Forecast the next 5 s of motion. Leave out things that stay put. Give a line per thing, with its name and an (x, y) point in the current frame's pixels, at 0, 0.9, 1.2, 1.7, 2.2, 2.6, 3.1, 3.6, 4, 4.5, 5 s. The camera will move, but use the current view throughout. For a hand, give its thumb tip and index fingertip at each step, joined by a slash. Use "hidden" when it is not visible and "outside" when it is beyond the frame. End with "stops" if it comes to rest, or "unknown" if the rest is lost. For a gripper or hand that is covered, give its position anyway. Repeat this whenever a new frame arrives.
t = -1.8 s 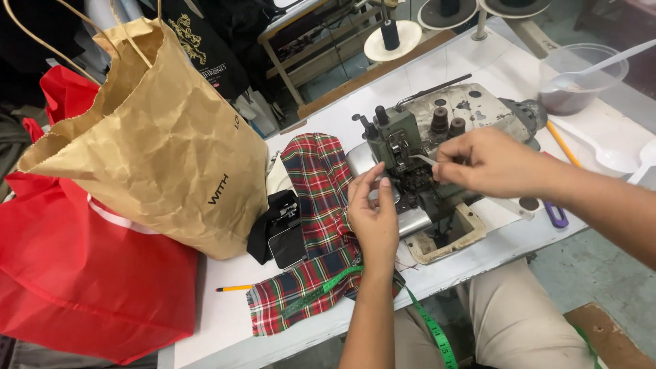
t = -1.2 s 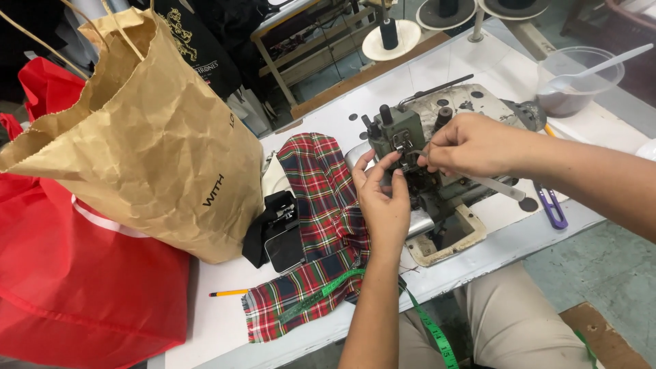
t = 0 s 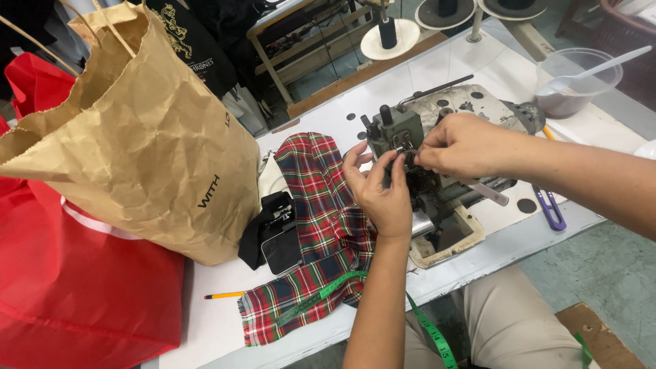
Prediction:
long metal tweezers: (467, 181) (471, 192) (467, 190) (466, 189) (462, 187) (459, 184) (482, 205) (464, 236) (482, 233) (479, 230) (445, 207)
left hand: (400, 154)/(394, 154) (399, 164)/(396, 156) (398, 165)/(396, 155) (398, 164)/(395, 155) (399, 161)/(395, 154) (404, 155)/(397, 152) (385, 176)/(384, 166) (410, 207)/(419, 200) (423, 201)/(431, 205) (427, 195)/(433, 201) (417, 191)/(425, 193)
right hand: (425, 160)/(435, 179) (426, 166)/(452, 189) (423, 162)/(449, 183) (420, 158)/(446, 182) (417, 157)/(446, 178) (416, 157)/(444, 176) (432, 175)/(460, 192) (455, 236)/(465, 243) (468, 231)/(488, 235) (464, 223)/(490, 224) (457, 212)/(482, 217)

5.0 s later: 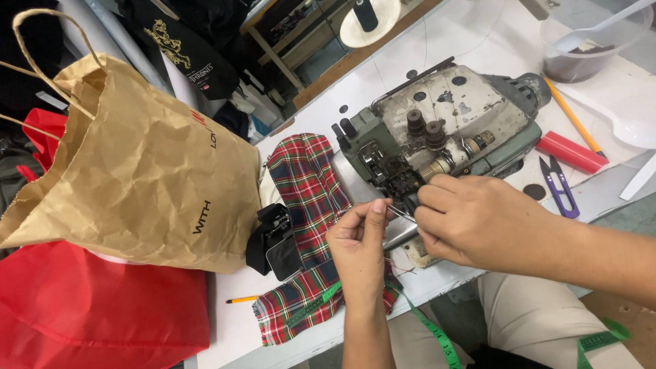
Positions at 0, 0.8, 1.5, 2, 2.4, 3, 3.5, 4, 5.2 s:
long metal tweezers: (408, 217) (428, 220) (415, 223) (391, 212) (386, 204) (428, 212) (412, 218) (400, 232) (393, 241)
left hand: (379, 203)/(390, 201) (368, 197)/(378, 194) (366, 197)/(379, 197) (363, 196)/(378, 196) (363, 189)/(379, 189) (350, 192)/(369, 190) (363, 220)/(365, 206) (356, 241)/(346, 209) (332, 242)/(332, 216)
right hand: (421, 221)/(446, 226) (417, 223)/(434, 224) (411, 226)/(429, 227) (406, 216)/(424, 219) (403, 213)/(416, 218) (407, 211)/(429, 210) (404, 224)/(389, 206) (415, 236)/(391, 219) (404, 248)/(434, 245)

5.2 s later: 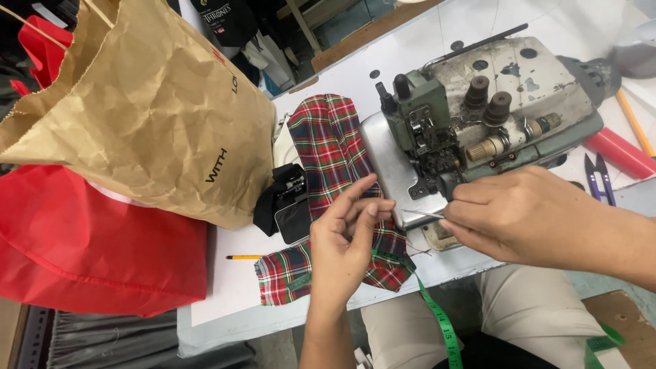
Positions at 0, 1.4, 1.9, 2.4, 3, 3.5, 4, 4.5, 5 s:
long metal tweezers: (435, 215) (443, 202) (451, 203) (498, 184) (496, 184) (497, 183) (495, 185) (495, 182) (507, 194)
left hand: (372, 206)/(374, 179) (408, 189)/(419, 197) (397, 181)/(422, 185) (403, 160)/(410, 142) (412, 154)/(419, 136) (412, 153)/(421, 137) (412, 154)/(421, 138) (417, 140)/(412, 134) (410, 160)/(427, 142)
right hand: (448, 224)/(482, 224) (453, 214)/(489, 210) (456, 214)/(491, 216) (456, 152)/(457, 183) (454, 149)/(440, 172) (451, 148)/(440, 171) (452, 148)/(438, 172) (450, 144)/(443, 171) (450, 161)/(456, 187)

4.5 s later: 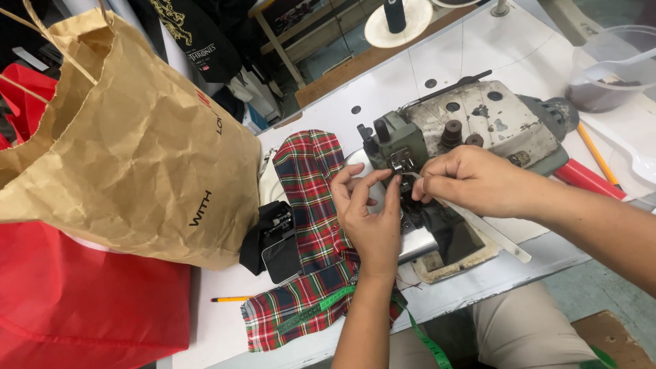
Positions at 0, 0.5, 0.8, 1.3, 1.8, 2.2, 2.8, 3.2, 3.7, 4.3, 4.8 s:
long metal tweezers: (472, 217) (482, 231) (480, 229) (452, 237) (451, 237) (448, 234) (448, 235) (488, 249) (495, 224) (472, 241) (518, 282)
left hand: (396, 179)/(391, 174) (390, 198)/(405, 182) (393, 201)/(405, 181) (387, 195)/(395, 172) (389, 193)/(397, 172) (397, 179)/(391, 171) (397, 174)/(396, 171) (385, 188)/(384, 190) (404, 316)/(401, 309) outside/(450, 353) (412, 247)/(428, 244)
right hand: (427, 182)/(422, 207) (427, 200)/(435, 224) (432, 198)/(436, 220) (413, 190)/(428, 207) (413, 189)/(428, 208) (411, 188)/(426, 204) (408, 192)/(443, 210) (443, 206)/(480, 219) (468, 233)/(455, 231) (454, 243)/(435, 231) (492, 280)/(474, 266)

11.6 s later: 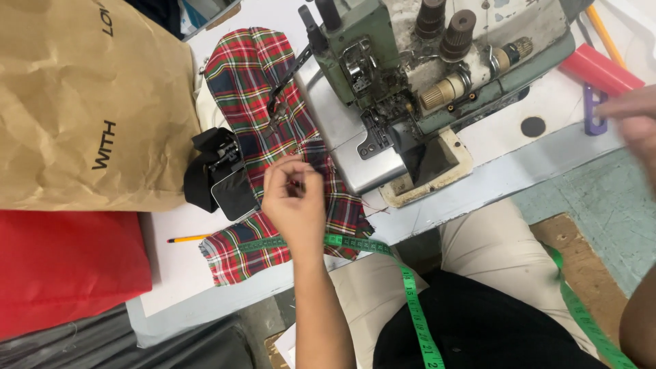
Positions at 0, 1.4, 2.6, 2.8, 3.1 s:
purple thread snips: (593, 105) (590, 103) (611, 111) (614, 112) hidden
left hand: (309, 171)/(310, 170) (312, 150)/(326, 170) (198, 266)/(221, 285) (169, 285)/(181, 266) (184, 275)/(212, 292)
right hand: (596, 123)/(573, 114) (570, 118)/(585, 105) (609, 98)/(610, 99) (593, 113)/(599, 117) (482, 186)/(460, 181)

